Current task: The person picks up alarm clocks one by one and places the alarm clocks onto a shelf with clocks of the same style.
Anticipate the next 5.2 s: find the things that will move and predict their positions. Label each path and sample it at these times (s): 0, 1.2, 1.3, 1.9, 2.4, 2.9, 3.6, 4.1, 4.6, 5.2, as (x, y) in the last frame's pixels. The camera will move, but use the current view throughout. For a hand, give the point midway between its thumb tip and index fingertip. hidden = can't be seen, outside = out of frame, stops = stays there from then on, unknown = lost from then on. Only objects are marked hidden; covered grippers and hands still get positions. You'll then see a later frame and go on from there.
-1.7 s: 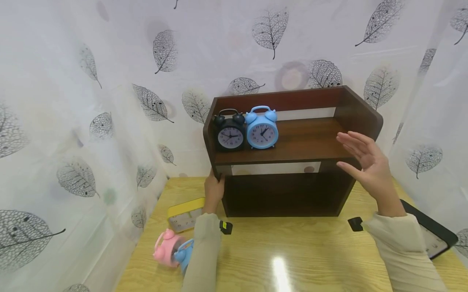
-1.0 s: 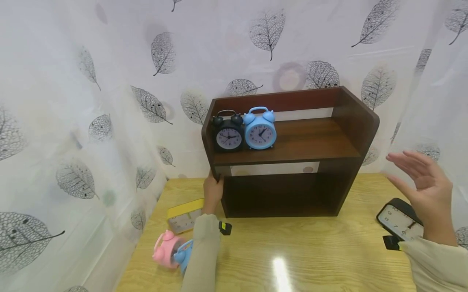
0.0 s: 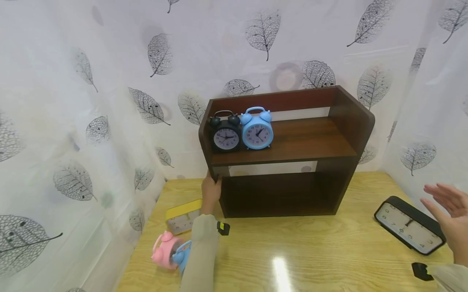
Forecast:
right hand: (432, 192) (423, 210) (422, 211) (423, 214) (425, 216) (424, 211) (392, 176) (367, 143) (357, 137) (346, 154)

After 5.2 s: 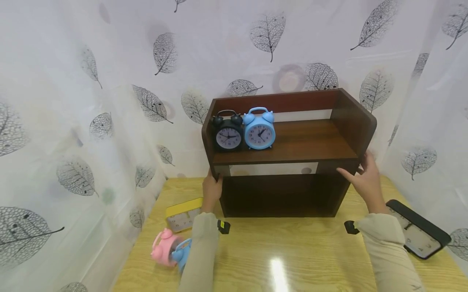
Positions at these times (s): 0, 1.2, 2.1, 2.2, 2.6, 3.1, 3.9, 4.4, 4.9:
left hand: (218, 169) (210, 175) (173, 213) (170, 217) (168, 231) (163, 233) (163, 237) (164, 245) (165, 249)
right hand: (347, 156) (348, 165) stops

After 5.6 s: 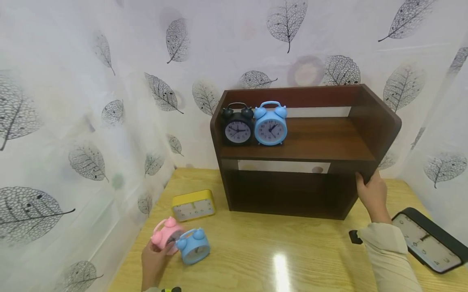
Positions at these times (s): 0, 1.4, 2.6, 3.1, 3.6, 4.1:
pink twin-bell alarm clock: (167, 236) (168, 223) (201, 198) (233, 187) (264, 175) (286, 155)
left hand: (169, 237) (166, 226) (199, 201) (228, 189) (259, 176) (280, 154)

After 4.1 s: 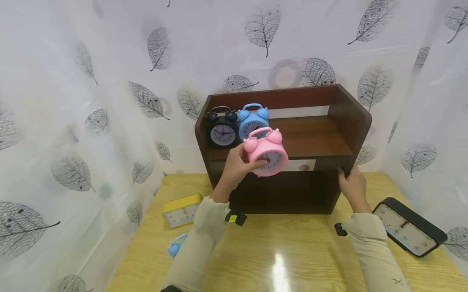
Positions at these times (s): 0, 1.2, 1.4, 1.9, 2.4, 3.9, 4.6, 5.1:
pink twin-bell alarm clock: (267, 153) (297, 136) (299, 135) (300, 132) (299, 132) (320, 123) (327, 122) (329, 122)
left hand: (263, 153) (293, 133) (294, 131) (293, 125) (288, 128) (311, 121) (318, 120) (319, 120)

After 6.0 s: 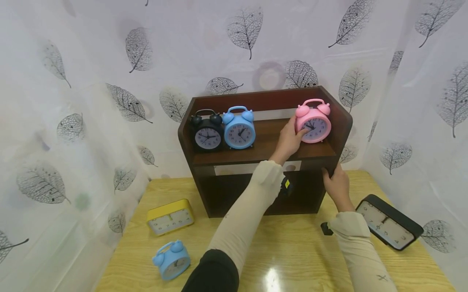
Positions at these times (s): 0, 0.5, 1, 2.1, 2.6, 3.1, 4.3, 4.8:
left hand: (304, 121) (304, 121) (304, 121) (298, 136) (278, 153) (260, 174) (222, 200) (204, 219)

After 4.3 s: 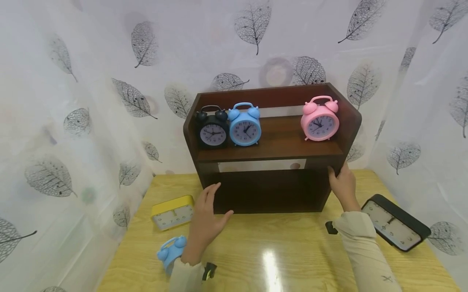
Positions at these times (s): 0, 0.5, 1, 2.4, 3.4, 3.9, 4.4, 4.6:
light blue twin-bell alarm clock: (173, 254) (173, 254) (173, 254) (177, 255) (180, 251) stops
left hand: (226, 198) (209, 216) (191, 241) (185, 245) (180, 244) (173, 242) (177, 251) (178, 251)

